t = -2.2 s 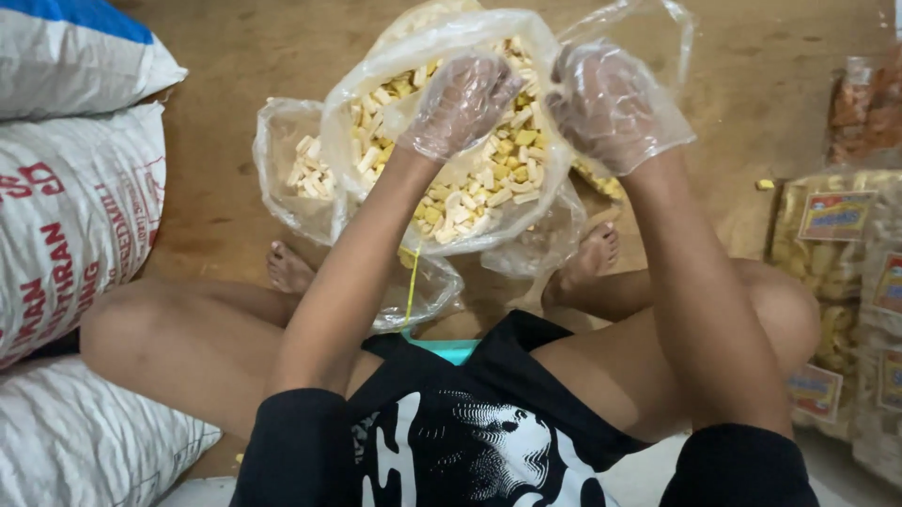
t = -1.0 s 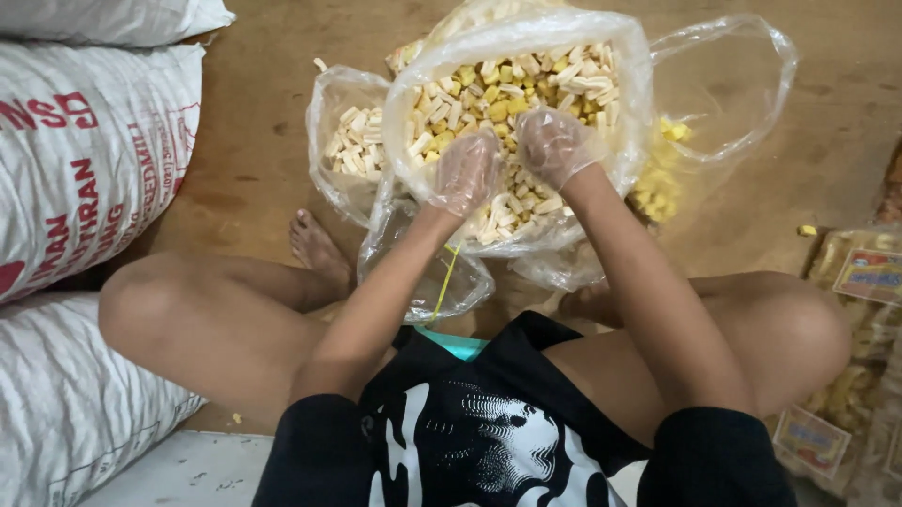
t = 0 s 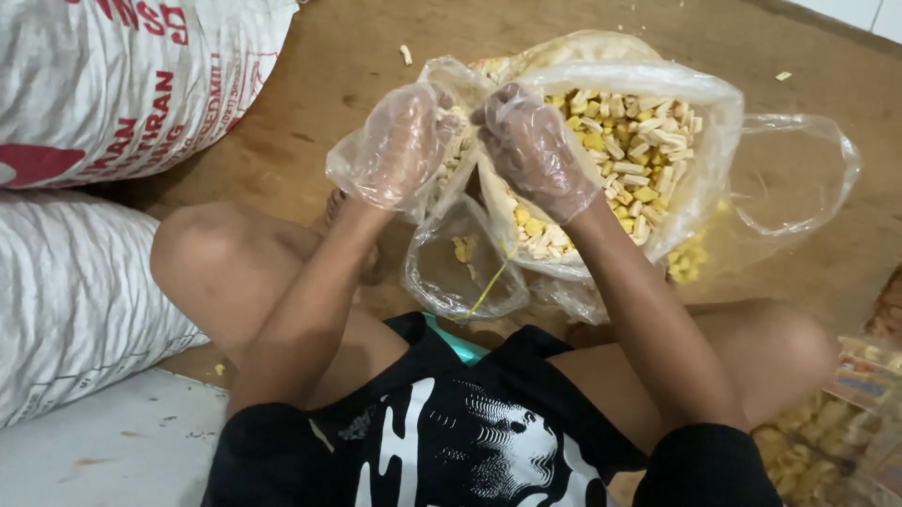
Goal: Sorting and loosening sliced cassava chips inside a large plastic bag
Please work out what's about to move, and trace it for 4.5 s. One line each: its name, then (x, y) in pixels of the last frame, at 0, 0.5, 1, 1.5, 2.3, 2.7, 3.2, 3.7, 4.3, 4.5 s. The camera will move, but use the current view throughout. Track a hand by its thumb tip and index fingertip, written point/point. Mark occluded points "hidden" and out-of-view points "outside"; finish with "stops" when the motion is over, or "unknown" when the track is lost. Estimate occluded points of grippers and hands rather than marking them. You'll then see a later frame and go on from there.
left hand: (448, 123)/(444, 104) (444, 122)/(442, 100) (537, 174)/(533, 162) (542, 191)/(538, 197) (559, 195)/(552, 205) (556, 205)/(545, 209) (570, 183)/(564, 187) (633, 158)/(644, 159) (651, 173)/(636, 172) (685, 176)/(698, 159)
right hand: (486, 129)/(479, 121) (494, 113)/(486, 95) (556, 160)/(562, 147) (569, 192)/(571, 198) (556, 205)/(564, 211) (560, 205)/(565, 212) (614, 183)/(616, 195) (760, 189)/(758, 217) (789, 193)/(790, 201) (811, 187)/(809, 181)

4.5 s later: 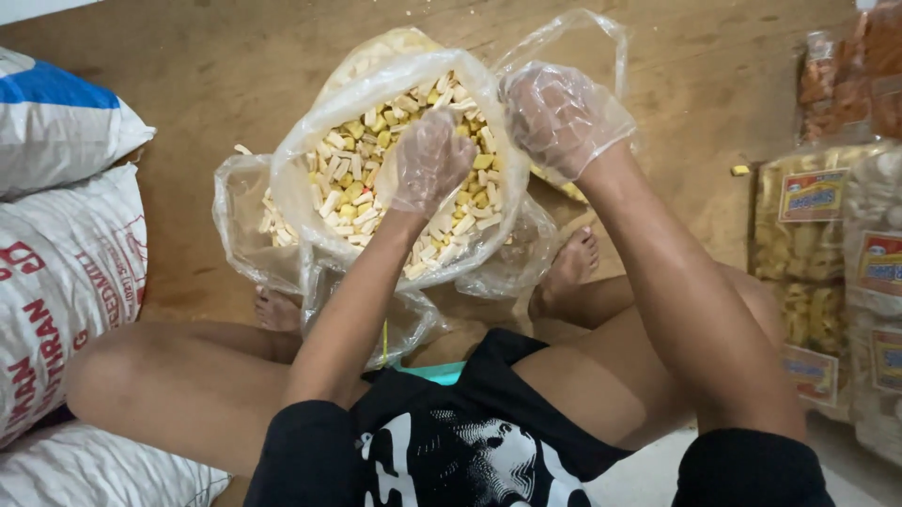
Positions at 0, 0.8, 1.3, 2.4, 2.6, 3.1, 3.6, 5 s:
left hand: (459, 136)/(457, 116) (556, 56)/(553, 53) (550, 76)/(560, 48) (414, 194)/(412, 192) (410, 194)/(412, 194) (409, 192)/(408, 196) (325, 178)/(329, 151) (284, 195)/(276, 189)
right hand: (520, 102)/(518, 97) (580, 62)/(577, 80) (593, 68)/(594, 67) (458, 176)/(466, 160) (453, 170)/(463, 168) (423, 162)/(444, 172) (375, 176)/(384, 165) (329, 168)/(333, 166)

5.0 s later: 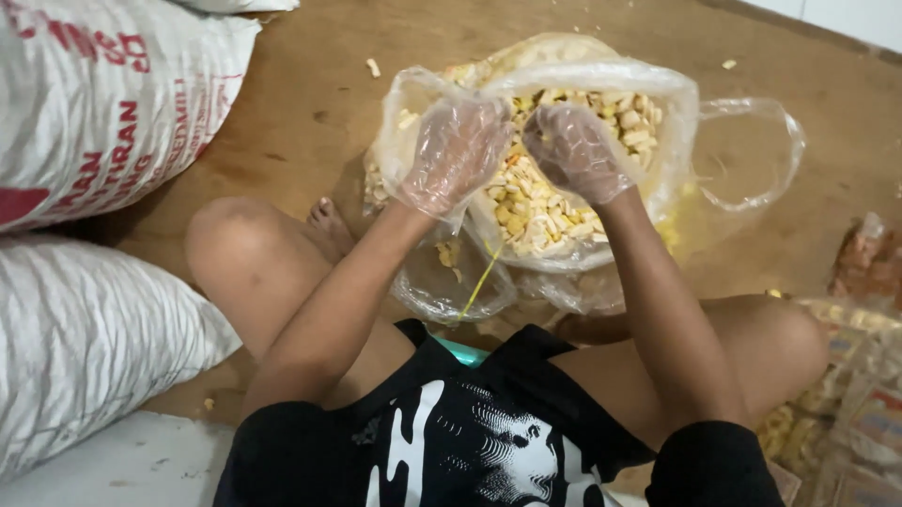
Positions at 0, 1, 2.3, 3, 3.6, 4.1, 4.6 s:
left hand: (498, 141)/(490, 131) (522, 173)/(521, 182) (498, 172)/(497, 175) (411, 226)/(407, 231) (486, 179)/(476, 187) (512, 187)/(512, 196) (515, 195)/(507, 204)
right hand: (535, 138)/(536, 138) (533, 213)/(536, 212) (506, 152)/(512, 146) (449, 141)/(437, 129) (490, 143)/(487, 131) (518, 196)/(523, 190) (513, 221)/(528, 223)

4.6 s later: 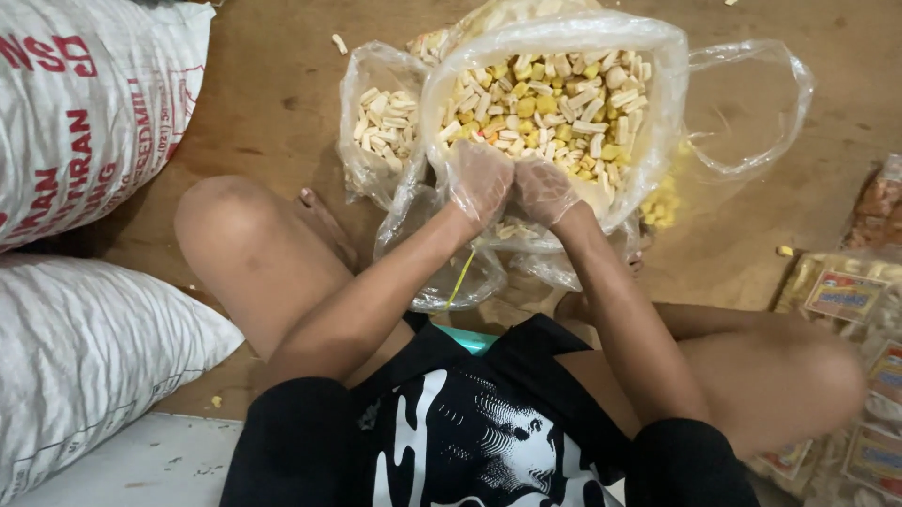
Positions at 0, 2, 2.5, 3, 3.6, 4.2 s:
handful of yellow cassava chips: hidden (708, 68) (787, 96) hidden hidden hidden
handful of yellow cassava chips: hidden (799, 60) (871, 77) hidden hidden hidden
left hand: (498, 166)/(490, 177) (707, 83)/(721, 53) (780, 108)/(807, 72) (755, 116)/(795, 67) (568, 163)/(562, 152) (568, 187)/(561, 181)
right hand: (497, 195)/(514, 195) (795, 78)/(810, 51) (876, 94)/(891, 73) (865, 112)/(851, 88) (641, 164)/(629, 175) (585, 165)/(587, 172)

